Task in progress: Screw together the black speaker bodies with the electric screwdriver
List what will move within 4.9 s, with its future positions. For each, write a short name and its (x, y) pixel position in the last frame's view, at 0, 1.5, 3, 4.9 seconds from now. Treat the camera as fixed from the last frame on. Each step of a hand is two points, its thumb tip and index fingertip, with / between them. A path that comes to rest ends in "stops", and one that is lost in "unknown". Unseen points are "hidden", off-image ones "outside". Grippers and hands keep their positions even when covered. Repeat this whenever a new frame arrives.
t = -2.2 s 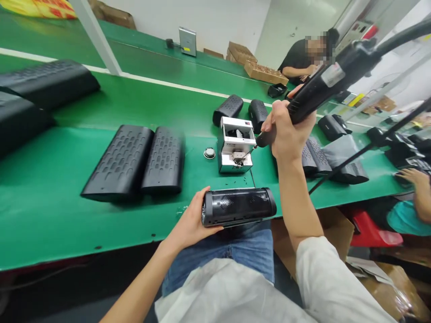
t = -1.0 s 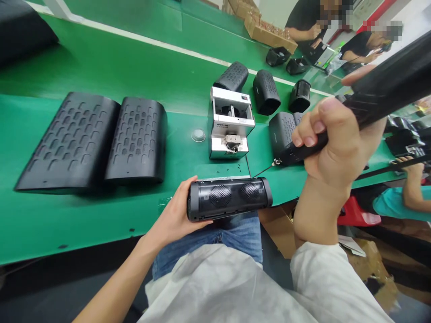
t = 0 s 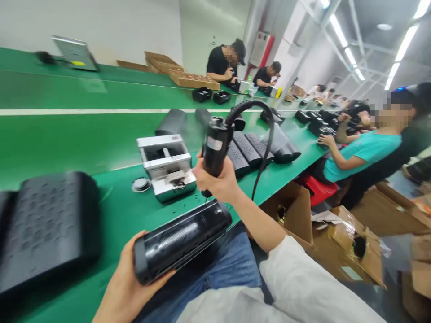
black electric screwdriver: (215, 153) (247, 132) (237, 145) hidden
black speaker body: hidden (194, 235) (184, 238) (192, 240)
right hand: (184, 171)/(199, 158) (223, 133)/(234, 123) (214, 159)/(222, 146) unknown

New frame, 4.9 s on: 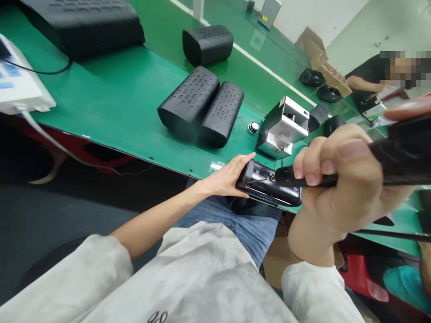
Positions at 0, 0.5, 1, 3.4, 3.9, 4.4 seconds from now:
black electric screwdriver: (380, 161) (364, 160) (352, 160) (371, 195) (382, 138) (389, 100)
black speaker body: (269, 184) (256, 184) (265, 187) (275, 191) (273, 184) (270, 184)
left hand: (249, 198)/(256, 154) (252, 207)/(257, 159) (249, 201)/(256, 159) (252, 202)/(259, 157) (246, 197)/(254, 154) (243, 195)/(253, 154)

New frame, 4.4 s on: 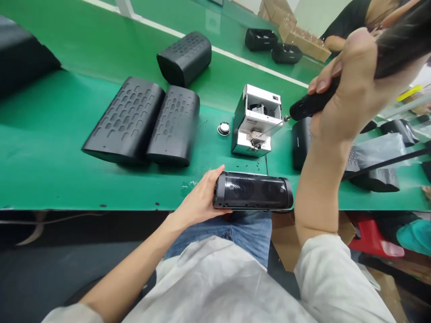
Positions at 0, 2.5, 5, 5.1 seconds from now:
black electric screwdriver: (367, 65) (345, 209) (376, 190) hidden
black speaker body: (253, 192) (248, 193) (238, 188) (248, 191)
left hand: (229, 210)/(225, 165) (233, 215)/(228, 168) (232, 201)/(226, 162) (226, 203)/(220, 165)
right hand: (364, 42)/(398, 25) (301, 225)/(331, 193) (310, 222)/(326, 194) outside

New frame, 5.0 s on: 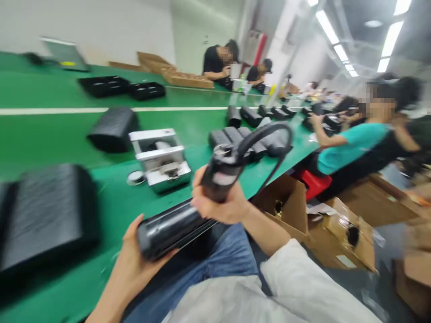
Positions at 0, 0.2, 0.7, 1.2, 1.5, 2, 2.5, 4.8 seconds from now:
black electric screwdriver: (220, 175) (238, 143) (170, 92) (201, 108) (252, 173) (257, 157) (259, 170) (232, 190)
black speaker body: (175, 228) (192, 222) (194, 221) (195, 220) (192, 219) (191, 219) hidden (109, 126)
left hand: (177, 243)/(145, 213) (175, 250)/(144, 219) (178, 253)/(145, 219) (179, 252)/(146, 218) (180, 252)/(145, 217) (176, 251)/(143, 219) unknown
right hand: (178, 227)/(197, 195) (201, 171)/(207, 144) (139, 103)/(158, 101) (174, 118)/(190, 109) (241, 152)/(248, 143) (223, 170)/(237, 161) (225, 180)/(234, 179) (231, 180)/(226, 180)

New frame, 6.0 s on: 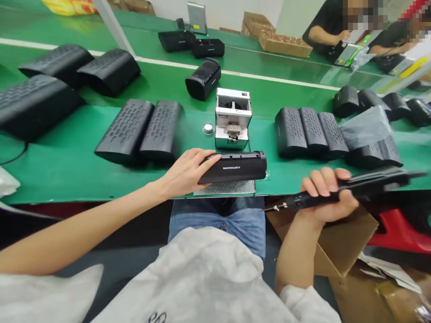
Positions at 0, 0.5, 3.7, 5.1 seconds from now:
black electric screwdriver: (350, 188) hidden (171, 75) (264, 43)
black speaker body: (230, 167) (233, 181) (221, 186) (238, 185)
left hand: (210, 182)/(223, 160) (210, 193)/(204, 155) (211, 187)/(207, 159) (213, 196)/(207, 160)

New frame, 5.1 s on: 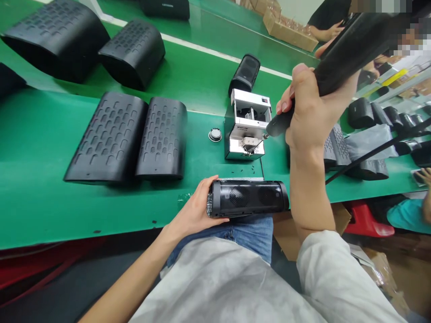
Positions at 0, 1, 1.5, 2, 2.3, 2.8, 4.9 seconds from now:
black electric screwdriver: (340, 65) hidden hidden (297, 125) (297, 132) (310, 121) (346, 141)
black speaker body: (248, 198) (248, 198) (248, 198) (248, 198) (244, 198) (242, 198) (232, 197)
left hand: (228, 218)/(220, 176) (229, 218)/(221, 176) (229, 218)/(220, 176) (229, 219)/(221, 177) (229, 219)/(221, 178) (228, 217)/(221, 178) (221, 206)/(212, 173)

